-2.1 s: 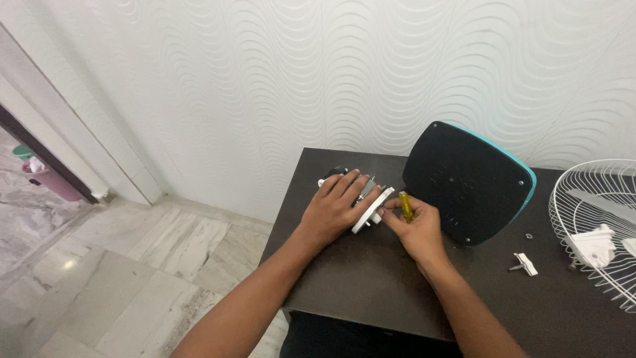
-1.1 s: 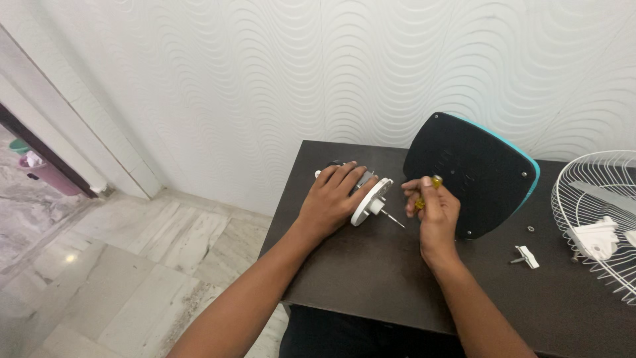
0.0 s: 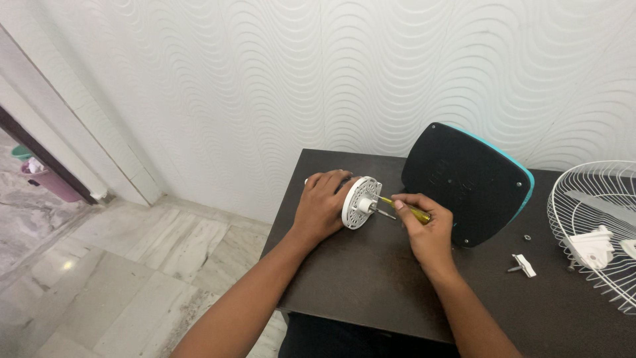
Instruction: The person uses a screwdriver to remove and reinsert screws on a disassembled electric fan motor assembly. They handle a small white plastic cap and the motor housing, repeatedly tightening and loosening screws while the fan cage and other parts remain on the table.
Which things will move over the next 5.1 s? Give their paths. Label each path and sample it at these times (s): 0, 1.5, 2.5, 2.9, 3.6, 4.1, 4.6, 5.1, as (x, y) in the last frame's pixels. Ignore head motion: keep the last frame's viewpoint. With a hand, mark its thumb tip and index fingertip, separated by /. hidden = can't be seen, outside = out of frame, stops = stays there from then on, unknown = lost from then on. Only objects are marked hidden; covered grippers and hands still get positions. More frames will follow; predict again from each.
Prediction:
yellow screwdriver: (409, 210) (396, 209) (396, 209) (394, 213) (404, 213) (405, 213) (394, 213) (398, 212)
left hand: (358, 205)/(358, 177) (356, 204)/(358, 177) (358, 212)/(355, 180) (365, 218)/(360, 183) (356, 203)/(361, 178) (360, 206)/(360, 179) (353, 199)/(361, 176) (352, 199)/(358, 176)
right hand: (398, 204)/(392, 201) (392, 212)/(389, 204) (392, 208)/(383, 202) (386, 216)/(381, 203) (394, 208)/(389, 200) (395, 206)/(390, 200) (385, 215)/(392, 207) (387, 210)/(391, 202)

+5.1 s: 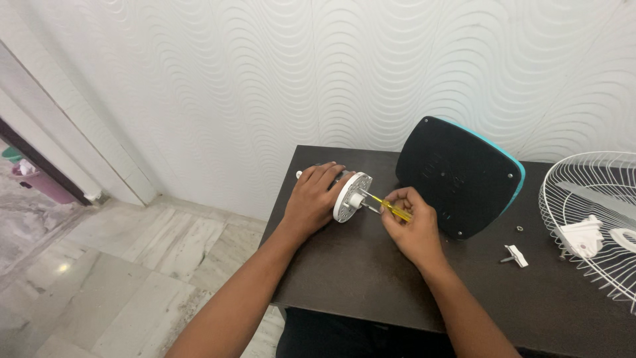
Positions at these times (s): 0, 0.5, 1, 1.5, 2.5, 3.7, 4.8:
fan motor assembly: (345, 194) (343, 194) (345, 196) (346, 195) (331, 181) (333, 178) (349, 198)
left hand: (345, 196)/(352, 172) (342, 196)/(348, 172) (345, 191)/(346, 160) (345, 197)/(349, 166) (348, 200)/(308, 148) (345, 198)/(316, 151) (341, 221)/(354, 171)
right hand: (381, 206)/(385, 198) (385, 205)/(385, 199) (386, 205)/(389, 199) (392, 203)/(393, 196) (399, 205)/(404, 201) (399, 232)/(412, 204) (583, 269)/(571, 206)

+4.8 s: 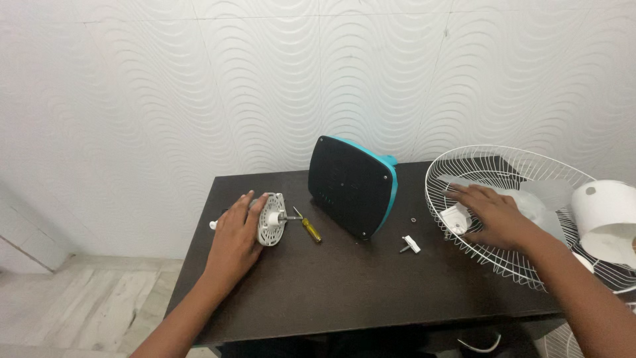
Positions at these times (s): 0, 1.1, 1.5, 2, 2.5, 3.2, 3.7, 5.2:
fan motor assembly: (266, 219) (267, 218) (265, 220) (260, 226) (254, 224) (265, 229) (263, 227) (244, 215)
round white plastic cap: hidden (463, 217) (471, 216) (392, 243) (334, 253) (338, 251) (339, 250) (341, 247)
white plastic bracket: (456, 218) (453, 186) stops
left hand: (263, 242)/(265, 193) (263, 238)/(262, 195) (257, 246)/(248, 195) (229, 244)/(229, 229) (258, 265)/(230, 259) (270, 277)/(282, 213) (277, 264)/(269, 215) (211, 201)/(239, 202)
right hand: (463, 241)/(446, 192) (468, 229)/(457, 212) (469, 226)/(468, 214) (397, 260)/(392, 243) (336, 267)/(330, 253) (339, 262)/(337, 251) (338, 260)/(337, 249) (341, 256)/(340, 247)

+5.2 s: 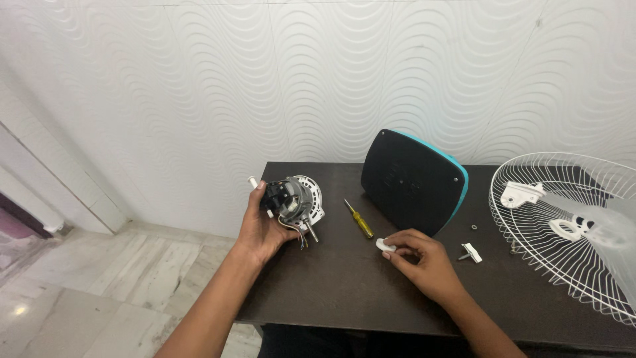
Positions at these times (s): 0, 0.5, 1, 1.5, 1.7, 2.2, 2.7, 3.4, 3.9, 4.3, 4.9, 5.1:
fan motor assembly: (291, 201) (284, 198) (292, 204) (299, 209) (301, 210) (310, 213) (309, 209) (300, 211) stops
round white plastic cap: (386, 245) (386, 246) (384, 247) (382, 248) (383, 249) (386, 250) (388, 247) (381, 235) (378, 233) (381, 232) (366, 222) (367, 224)
left hand: (261, 184)/(284, 187) (290, 208)/(264, 186) (321, 236)/(278, 190) (324, 239)/(294, 192) (324, 241)/(297, 191) (342, 245)/(311, 193) (333, 234)/(314, 199) (384, 264)/(382, 224) (384, 246)/(378, 222) (386, 245)/(381, 222) (371, 235)/(363, 210) (372, 237)/(364, 213)
right hand: (386, 255)/(385, 244) (385, 255)/(383, 244) (382, 261)/(382, 248) (379, 263)/(380, 247) (381, 260)/(384, 241) (383, 261)/(383, 243) (395, 246)/(388, 242) (395, 231)/(376, 233) (395, 232)/(381, 237) (392, 236)/(379, 233) (397, 246)/(393, 240) (402, 243)/(394, 242)

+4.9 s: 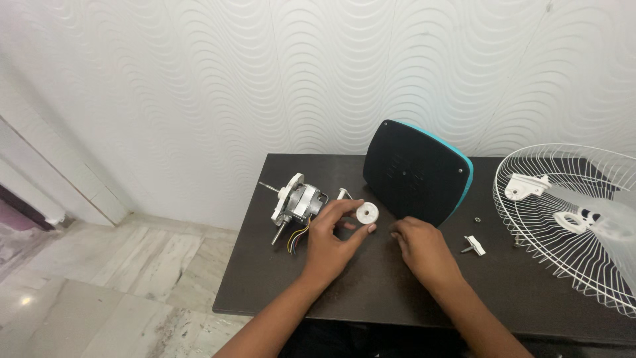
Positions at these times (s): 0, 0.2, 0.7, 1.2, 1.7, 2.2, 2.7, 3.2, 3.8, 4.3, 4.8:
fan motor assembly: (301, 202) (301, 202) (301, 202) (305, 204) (305, 218) (308, 217) (314, 217) (320, 217) (323, 218) (314, 223) (317, 218)
round white plastic cap: (367, 213) (367, 215) (368, 217) (361, 228) (360, 234) (361, 233) (368, 229) (369, 230) (369, 231) (351, 250) (354, 244)
left hand: (372, 226)/(364, 201) (373, 228)/(365, 204) (370, 230)/(362, 199) (313, 186)/(286, 157) (307, 219)/(311, 181) (289, 232)/(308, 193) (299, 240)/(311, 188) (295, 238)/(324, 204) (309, 243)/(305, 204) (298, 202)/(315, 182) (318, 205)/(317, 194)
right hand: (398, 237)/(394, 231) (403, 234)/(395, 233) (373, 225)/(370, 220) (363, 238)/(366, 232) (359, 243)/(363, 238) (360, 242)/(365, 237) (365, 237)/(375, 237) (365, 241)/(376, 239) (360, 244)/(369, 201) (346, 264)/(345, 229) (348, 259)/(351, 219)

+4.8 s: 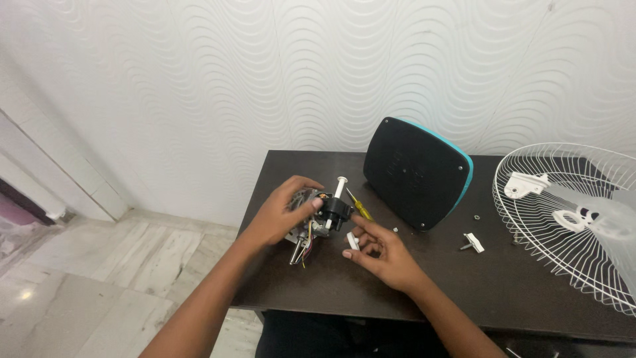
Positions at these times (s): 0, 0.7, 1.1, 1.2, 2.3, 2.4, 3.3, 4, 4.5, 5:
fan motor assembly: (317, 215) (319, 210) (317, 205) (315, 202) (318, 211) (317, 212) (326, 224) (319, 215) (313, 212) (317, 217)
round white plastic cap: (353, 242) (353, 241) (358, 232) (361, 230) (349, 242) (350, 242) (365, 225) (366, 222) (370, 220) (362, 214)
left hand: (318, 202)/(317, 191) (329, 233)/(326, 191) (329, 222)/(315, 187) (328, 212)/(314, 183) (342, 192)/(323, 181) (340, 180)/(317, 174) (332, 277)/(345, 249) (306, 252)/(325, 204) (312, 238)/(303, 191) (317, 242)/(310, 202)
right hand: (347, 256)/(351, 217) (348, 254)/(351, 216) (353, 245)/(351, 222) (355, 242)/(354, 221) (342, 257)/(342, 233) (343, 257)/(343, 233) (358, 237)/(358, 218) (362, 233)/(363, 212) (378, 219)/(372, 221) (367, 228)/(366, 216)

